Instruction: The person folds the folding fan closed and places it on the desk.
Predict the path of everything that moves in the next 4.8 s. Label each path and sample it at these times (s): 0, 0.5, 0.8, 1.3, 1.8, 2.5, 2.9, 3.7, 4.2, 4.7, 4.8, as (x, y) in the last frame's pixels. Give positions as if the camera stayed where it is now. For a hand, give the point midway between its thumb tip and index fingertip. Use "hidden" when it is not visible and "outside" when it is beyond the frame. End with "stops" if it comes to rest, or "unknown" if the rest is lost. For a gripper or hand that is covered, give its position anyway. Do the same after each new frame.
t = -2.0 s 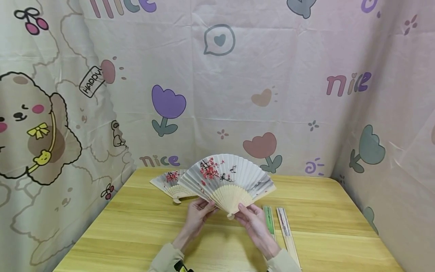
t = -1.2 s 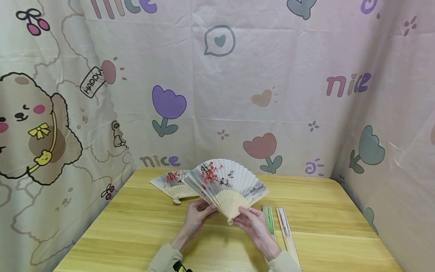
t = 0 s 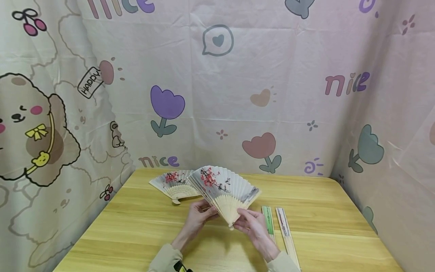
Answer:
white folding fan with red blossoms: (226, 193) (226, 194) (226, 195) (227, 194) (227, 196) (228, 197) (229, 198) (228, 199) (230, 200) (227, 199) (227, 199)
left hand: (212, 207) (212, 208) (213, 208) (214, 209) (216, 209) (217, 210) (217, 211) (218, 211) (219, 212) (216, 210) (216, 210)
right hand: (233, 213) (232, 213) (232, 213) (233, 213) (231, 214) (232, 216) (231, 215) (231, 217) (230, 218) (226, 224) (226, 225)

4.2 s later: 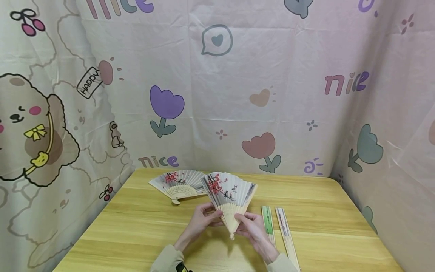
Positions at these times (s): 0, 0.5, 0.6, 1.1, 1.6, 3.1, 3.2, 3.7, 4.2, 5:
white folding fan with red blossoms: (230, 200) (227, 199) (226, 199) (227, 200) (227, 201) (225, 206) (225, 207) stops
right hand: (230, 218) (226, 224) (226, 225) (225, 227) (225, 227) (223, 232) (223, 233) (225, 237) stops

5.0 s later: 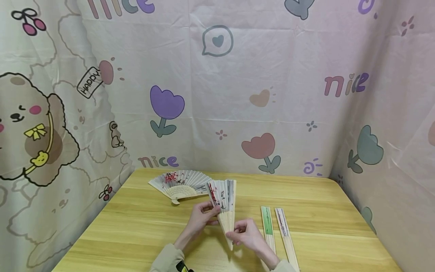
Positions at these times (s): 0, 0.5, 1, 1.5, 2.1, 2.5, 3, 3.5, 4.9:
white folding fan with red blossoms: (225, 210) (225, 211) (224, 212) (224, 213) (224, 214) (224, 214) (223, 214) (223, 215) (222, 219)

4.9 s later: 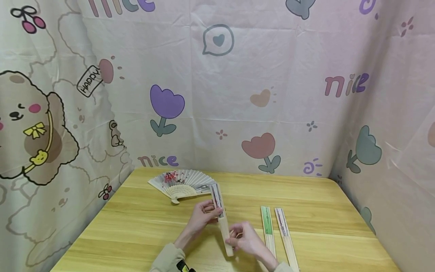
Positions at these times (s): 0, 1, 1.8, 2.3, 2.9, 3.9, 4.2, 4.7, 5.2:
white folding fan with red blossoms: (222, 219) (230, 225) (241, 230) (243, 232) (244, 232) stops
left hand: (217, 210) (225, 214) (236, 220) (237, 222) (237, 222) (212, 200) (191, 193) (167, 193) (162, 194)
right hand: (220, 242) (231, 246) (242, 249) (244, 249) (245, 249) (239, 231) (231, 225) (215, 213) (196, 207)

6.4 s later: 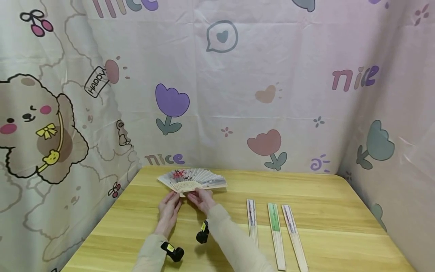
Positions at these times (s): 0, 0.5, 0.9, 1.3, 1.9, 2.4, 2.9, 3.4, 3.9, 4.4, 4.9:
white and grey folding fan with red blossoms: (190, 180) (189, 175) (193, 173) (199, 174) (208, 178) (214, 181) (219, 185) (224, 189) (227, 192) stops
left hand: (170, 194) (171, 192) (184, 192) (189, 193) (196, 195) (201, 200) (208, 203) (213, 207) (218, 210) stops
right hand: (189, 190) (190, 190) (194, 191) (202, 192) (210, 196) (216, 201) (222, 206) (226, 208) (229, 213) stops

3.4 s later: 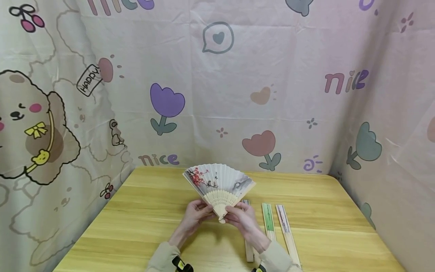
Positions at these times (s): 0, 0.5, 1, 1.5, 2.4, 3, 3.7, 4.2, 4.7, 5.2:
white and grey folding fan with red blossoms: (220, 189) (222, 192) (224, 194) (224, 194) (221, 196) (220, 198) (221, 198) (220, 201) stops
left hand: (208, 207) (214, 211) (215, 212) (215, 212) (215, 213) (212, 210) (213, 209) (210, 204) stops
right hand: (221, 209) (225, 213) (225, 215) (224, 216) (221, 223) (222, 224) (222, 225) (221, 229) (221, 231) (220, 233)

